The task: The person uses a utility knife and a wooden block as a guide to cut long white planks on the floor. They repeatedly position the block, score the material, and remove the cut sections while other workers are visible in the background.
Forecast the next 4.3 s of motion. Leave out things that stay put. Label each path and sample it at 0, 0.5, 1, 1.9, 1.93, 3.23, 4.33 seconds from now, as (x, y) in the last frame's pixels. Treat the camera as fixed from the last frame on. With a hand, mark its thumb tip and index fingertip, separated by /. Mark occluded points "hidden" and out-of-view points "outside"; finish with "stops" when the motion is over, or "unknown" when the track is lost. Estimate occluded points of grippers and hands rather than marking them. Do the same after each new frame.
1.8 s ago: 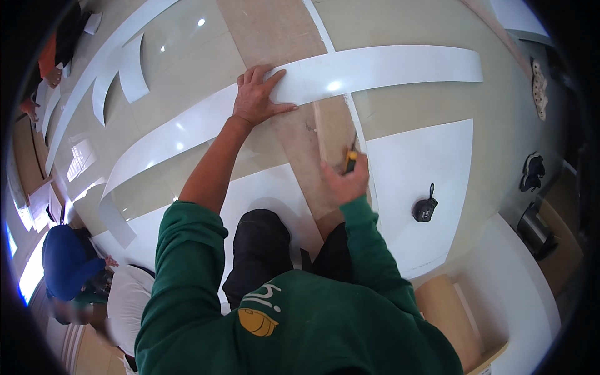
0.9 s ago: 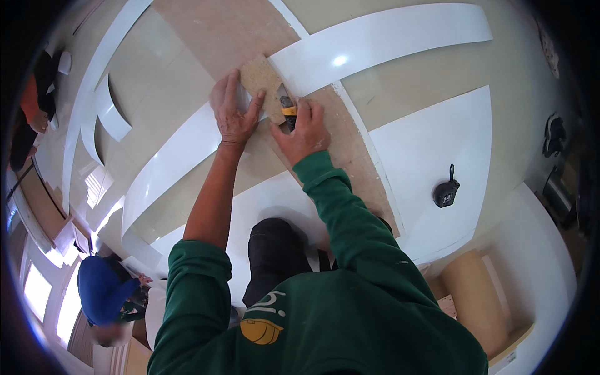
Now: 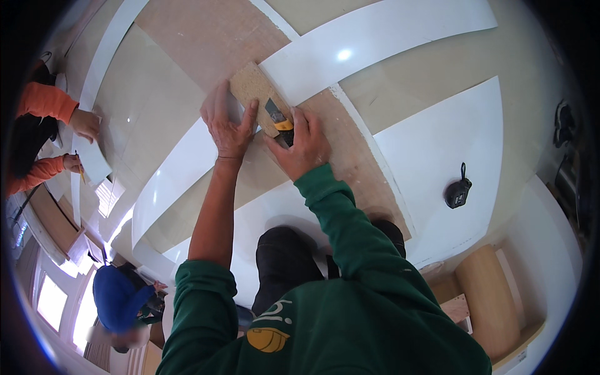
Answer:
yellow and black utility knife: (282, 124) (282, 125) (283, 124) (284, 124) (284, 123) (309, 97) (282, 75)
wooden block: (259, 96) (259, 95) (259, 95) (261, 94) (260, 94) (267, 96) (269, 83)
left hand: (255, 102)/(226, 82) (255, 102)/(229, 81) (254, 103)/(228, 81) (257, 103)/(231, 80) (257, 103)/(230, 81) (251, 85)/(230, 72) (252, 67)/(246, 68)
right hand: (270, 139)/(294, 109) (274, 141)/(296, 112) (273, 141)/(296, 112) (274, 141)/(298, 112) (274, 141)/(298, 112) (283, 113)/(310, 111) (287, 87)/(295, 84)

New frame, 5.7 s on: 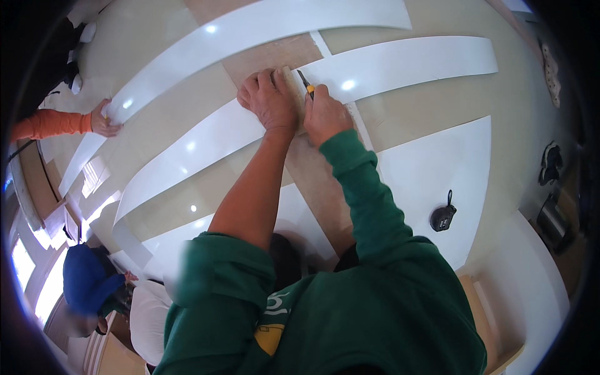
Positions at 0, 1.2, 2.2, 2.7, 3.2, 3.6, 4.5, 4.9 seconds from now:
yellow and black utility knife: (309, 89) (328, 112) (307, 109) (317, 100) (299, 85) (318, 126) (159, 50) (318, 121)
right hand: (309, 102)/(318, 102) (320, 124)/(329, 122) (314, 119)/(318, 119) (314, 115)/(323, 115) (301, 96)/(309, 96) (320, 137)/(324, 133) (146, 75)/(157, 64) (295, 134)/(324, 104)

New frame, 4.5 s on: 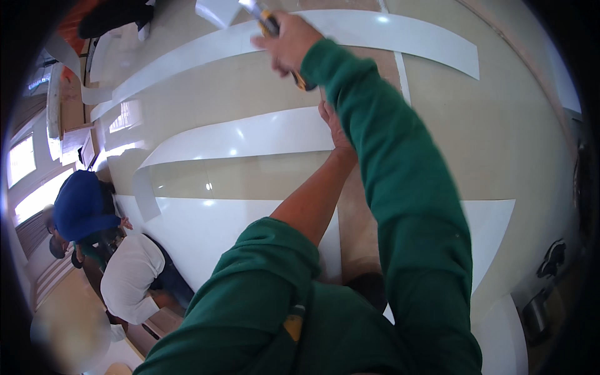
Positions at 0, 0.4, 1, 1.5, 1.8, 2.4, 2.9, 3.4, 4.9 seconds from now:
yellow and black utility knife: (274, 30) (380, 156) (397, 155) (379, 299) (377, 298) (398, 261) (396, 172) (372, 161) (386, 171)
wooden block: (366, 130) (366, 129) (382, 138) (411, 271) (408, 266) (410, 239) (382, 145) (371, 136) (370, 134)
long white laminate strip: (239, 137) (239, 137) (220, 139) (317, 141) (373, 151) (377, 152) (371, 133) (412, 134) (412, 134)
left hand: (366, 104)/(356, 94) (358, 106)/(354, 96) (240, 143)/(255, 116) (403, 130)/(428, 105) (455, 189)/(470, 149) (326, 165)/(335, 134) (346, 139)/(344, 112) (368, 135)/(366, 106) (365, 138)/(362, 104)
right hand: (254, 45)/(264, 41) (356, 159)/(389, 143) (375, 168)/(401, 157) (396, 281)/(392, 277) (392, 279)/(390, 275) (387, 256)/(394, 252) (371, 174)/(402, 167) (353, 168)/(383, 157) (370, 167)/(377, 170)

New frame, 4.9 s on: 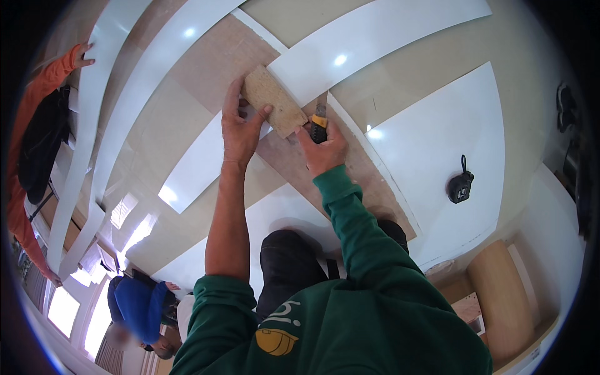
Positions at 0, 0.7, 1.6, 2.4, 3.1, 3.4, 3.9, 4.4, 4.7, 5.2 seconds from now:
yellow and black utility knife: (320, 121) (320, 119) (321, 118) (319, 114) (283, 78) (281, 79) (315, 119) (322, 107) (302, 91) (291, 79)
wooden block: (275, 100) (274, 101) (274, 101) (277, 94) (270, 84) (269, 85) (281, 94) (280, 94) (278, 89) (275, 88)
left hand: (270, 109)/(245, 80) (268, 107)/(242, 78) (269, 108)/(244, 79) (260, 81)/(247, 79) stops
right hand: (299, 130)/(310, 126) (299, 127)/(309, 127) (300, 125)/(311, 125) (302, 124)/(316, 118) (289, 92)/(297, 86) (291, 92)/(296, 86) (317, 128)/(324, 122) (316, 116)/(325, 112) (300, 102)/(313, 101) (290, 90)/(303, 87)

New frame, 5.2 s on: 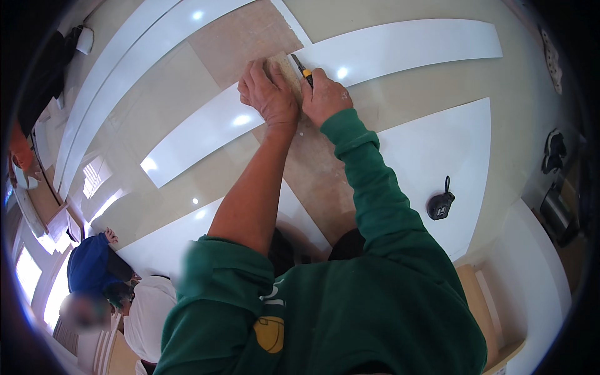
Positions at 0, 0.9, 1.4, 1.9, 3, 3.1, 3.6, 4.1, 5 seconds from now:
yellow and black utility knife: (306, 73) (299, 69) (308, 95) (321, 122) (297, 72) (301, 78) (326, 114) (301, 69) (394, 142)
right hand: (303, 83)/(314, 83) (303, 85)/(311, 80) (316, 107)/(319, 104) (321, 130)/(327, 128) (303, 85)/(310, 83) (309, 90)/(315, 89) (322, 122)/(330, 121) (303, 81)/(312, 80) (374, 145)/(382, 141)

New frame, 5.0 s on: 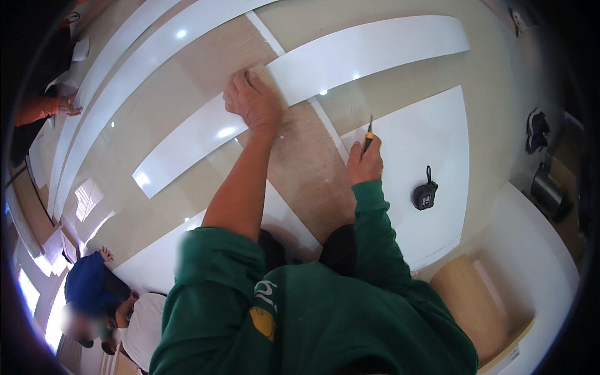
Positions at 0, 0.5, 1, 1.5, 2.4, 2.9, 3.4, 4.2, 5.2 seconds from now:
yellow and black utility knife: (368, 137) (281, 79) (275, 80) (275, 78) (349, 141) (341, 161) stops
wooden block: (269, 91) (263, 84) (263, 83) (263, 82) (272, 93) (276, 92) (269, 94) hidden (149, 239)
long white laminate strip: (290, 79) (290, 79) (290, 79) (290, 79) (290, 79) (290, 79) (290, 79) (178, 152) (121, 235)
white laminate cut piece: hidden hidden hidden hidden hidden (375, 46) (368, 53) (410, 142) (204, 204)
right hand: (351, 142)/(359, 138) (282, 94)/(289, 91) (280, 96)/(287, 90) (280, 94)/(287, 88) (334, 146)/(343, 139) (334, 63)/(339, 64) (324, 63)/(322, 59) (420, 158)/(416, 145) (201, 251)/(200, 235)

